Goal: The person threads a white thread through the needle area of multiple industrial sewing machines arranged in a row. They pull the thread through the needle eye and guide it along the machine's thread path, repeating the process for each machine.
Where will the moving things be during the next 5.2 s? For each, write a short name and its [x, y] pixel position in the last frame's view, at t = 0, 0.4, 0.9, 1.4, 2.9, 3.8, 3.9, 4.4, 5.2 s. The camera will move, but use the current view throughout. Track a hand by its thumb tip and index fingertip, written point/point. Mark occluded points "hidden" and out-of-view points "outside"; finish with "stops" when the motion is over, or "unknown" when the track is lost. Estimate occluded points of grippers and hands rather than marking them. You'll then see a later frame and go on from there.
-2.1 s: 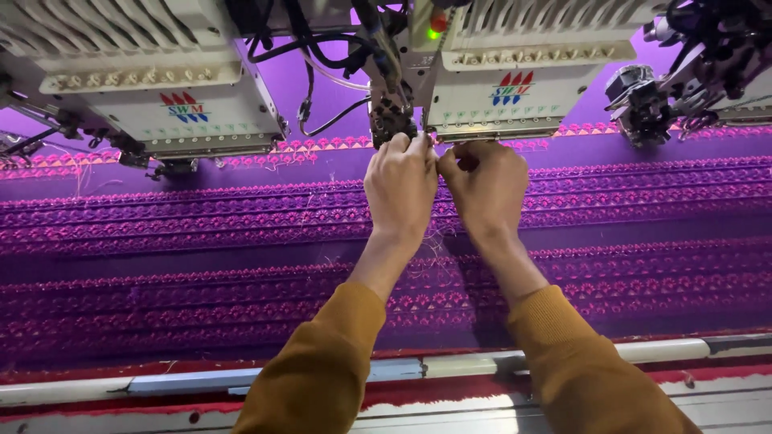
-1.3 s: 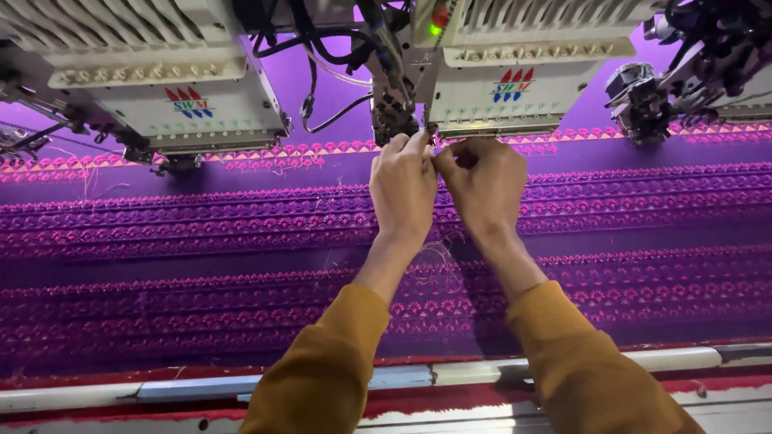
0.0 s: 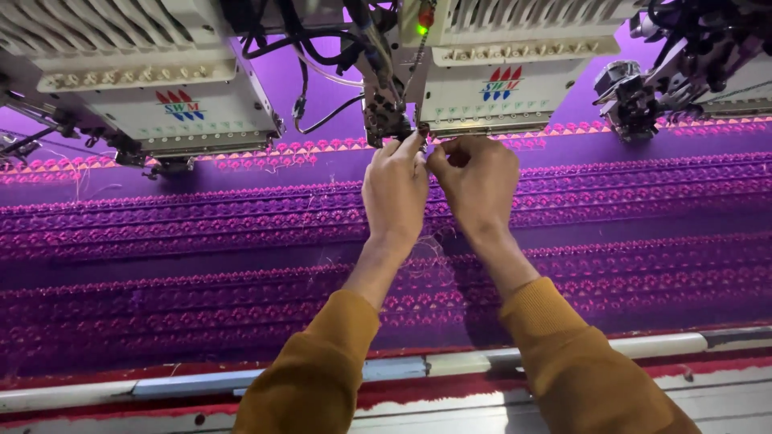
left hand: [417, 162]/[419, 136] [418, 162]/[419, 137] [421, 159]/[422, 134] [419, 163]/[420, 136] [422, 148]/[415, 150] [378, 162]/[381, 158] [385, 155]/[381, 147] [397, 190]/[399, 200] [397, 246]/[389, 251]
right hand: [436, 156]/[437, 152] [436, 154]/[438, 150] [438, 153]/[438, 151] [436, 155]/[438, 152] [434, 150]/[435, 151] [444, 175]/[432, 155] [446, 174]/[436, 155] [441, 189]/[429, 175] [438, 172]/[433, 158]

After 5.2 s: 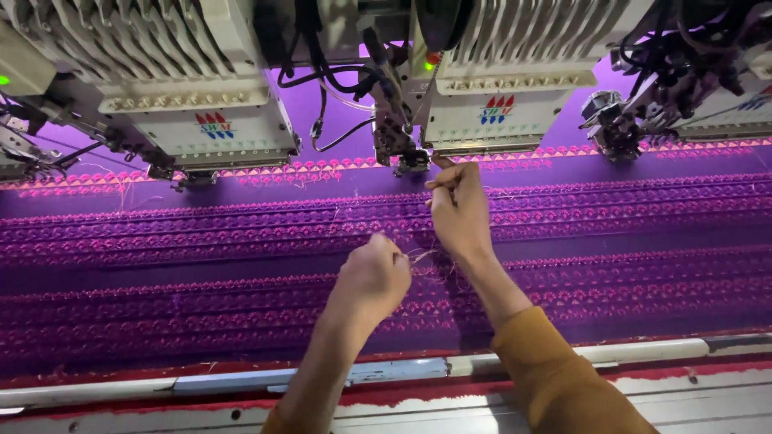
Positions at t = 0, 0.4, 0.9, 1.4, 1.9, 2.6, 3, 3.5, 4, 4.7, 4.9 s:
white thread: [427, 256] [424, 258] [425, 258] [427, 257] [432, 254] [435, 255] [444, 254] [459, 260] [440, 246] [444, 240] [446, 243]
left hand: [408, 261]/[399, 266] [392, 206]/[406, 209] [401, 210]/[416, 226] [410, 222]/[427, 231] [416, 231]/[428, 242] [415, 238]/[429, 248] [419, 229]/[435, 241] [440, 231]/[451, 246] [414, 246]/[415, 230] [426, 167]/[429, 170] [419, 193]/[427, 196]
right hand: [445, 191]/[441, 179] [441, 199]/[437, 188] [443, 194]/[430, 163] [428, 192]/[429, 160] [426, 192]/[436, 158] [424, 215]/[442, 168] [428, 188]/[440, 165] [476, 154]/[472, 168] [437, 209]/[445, 207] [440, 206]/[440, 208] [439, 183]/[440, 187]

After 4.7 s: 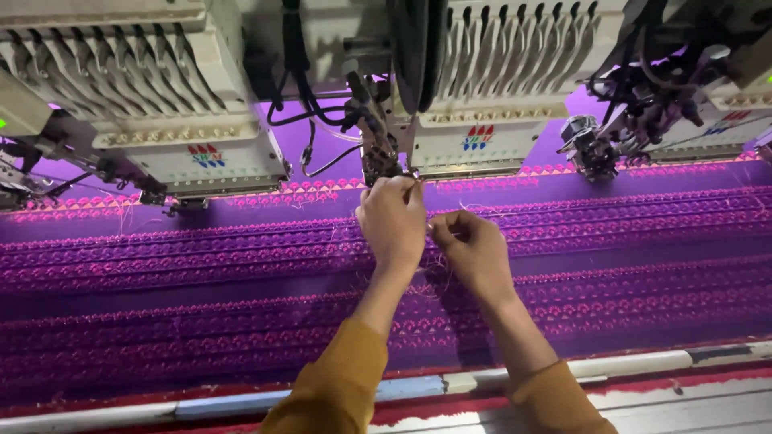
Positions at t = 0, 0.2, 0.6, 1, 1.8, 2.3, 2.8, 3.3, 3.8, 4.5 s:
white thread: [437, 259] [439, 262] [420, 268] [433, 215] [428, 275] [429, 287] [433, 280] [441, 282] [447, 283] [447, 272]
left hand: [417, 188]/[420, 191] [412, 214]/[419, 216] [395, 212]/[399, 208] [431, 198]/[427, 199] [419, 169]/[426, 163] [426, 199]/[433, 195] [417, 197]/[418, 200] [424, 178]/[431, 187] [411, 177]/[427, 180] [416, 178]/[435, 184]
right hand: [432, 226]/[432, 228] [431, 204]/[431, 207] [422, 192]/[426, 192] [428, 217]/[427, 210] [439, 226]/[428, 227] [431, 262]/[442, 197] [435, 191]/[431, 194] [443, 175]/[436, 171] [453, 158]/[449, 158] [452, 157]/[447, 160]

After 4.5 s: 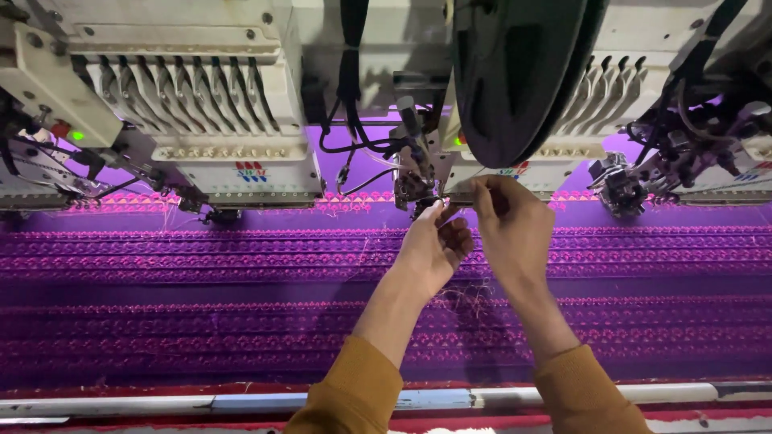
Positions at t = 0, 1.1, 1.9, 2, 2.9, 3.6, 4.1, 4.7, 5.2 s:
white thread: [466, 297] [473, 304] [469, 310] [469, 308] [462, 308] [465, 304] [466, 306] [470, 305] [475, 310]
right hand: [478, 185]/[474, 188] [476, 188]/[475, 189] [464, 187]/[467, 183] [462, 187]/[462, 185] [455, 196]/[459, 196] [460, 189]/[466, 192] [455, 194]/[461, 199] [463, 192]/[464, 192] [470, 190]/[469, 189]

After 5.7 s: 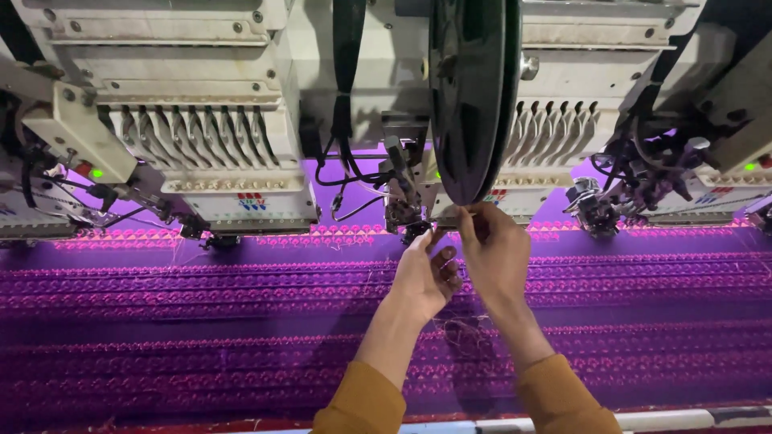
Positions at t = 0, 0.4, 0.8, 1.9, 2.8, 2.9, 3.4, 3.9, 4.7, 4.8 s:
left hand: [428, 231]/[441, 234] [427, 232]/[441, 235] [426, 232]/[442, 231] [432, 219]/[457, 248] [426, 235]/[431, 242] [427, 236]/[437, 238] [426, 230]/[444, 237] [437, 221]/[443, 243] stops
right hand: [460, 214]/[456, 217] [456, 213]/[459, 214] [455, 218]/[456, 216] [460, 231]/[457, 232] [465, 225]/[462, 227] [463, 222]/[462, 224] [463, 218]/[461, 220] [464, 228]/[462, 233] stops

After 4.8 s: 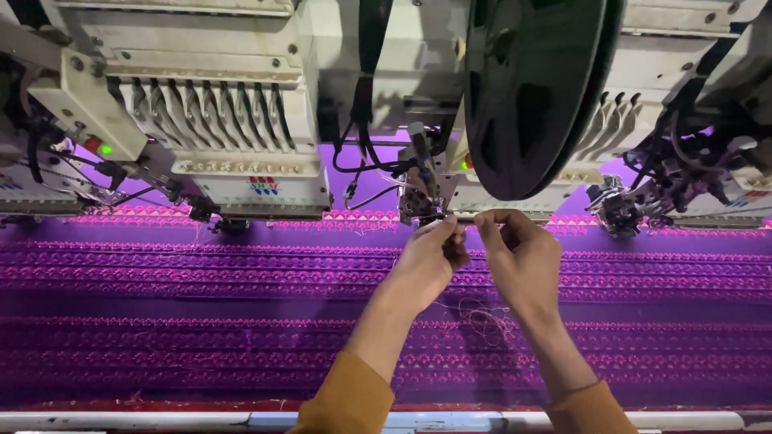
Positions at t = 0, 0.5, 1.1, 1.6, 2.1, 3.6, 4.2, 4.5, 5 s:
white thread: [481, 321] [481, 324] [484, 326] [487, 324] [481, 321] [468, 302] [474, 311] stops
left hand: [454, 213]/[461, 232] [451, 233]/[445, 239] [445, 221]/[458, 222] [445, 220]/[461, 224] [449, 216]/[459, 223] [424, 267]/[430, 266] [443, 289]/[446, 294] [456, 295]/[468, 301] [453, 301]/[468, 304]
right hand: [482, 220]/[476, 227] [473, 222]/[469, 226] [485, 210]/[482, 207] [475, 207]/[475, 210] [466, 212]/[468, 210] [465, 263]/[460, 270] [470, 258]/[463, 253] [473, 257]/[465, 253] [475, 257]/[469, 253]

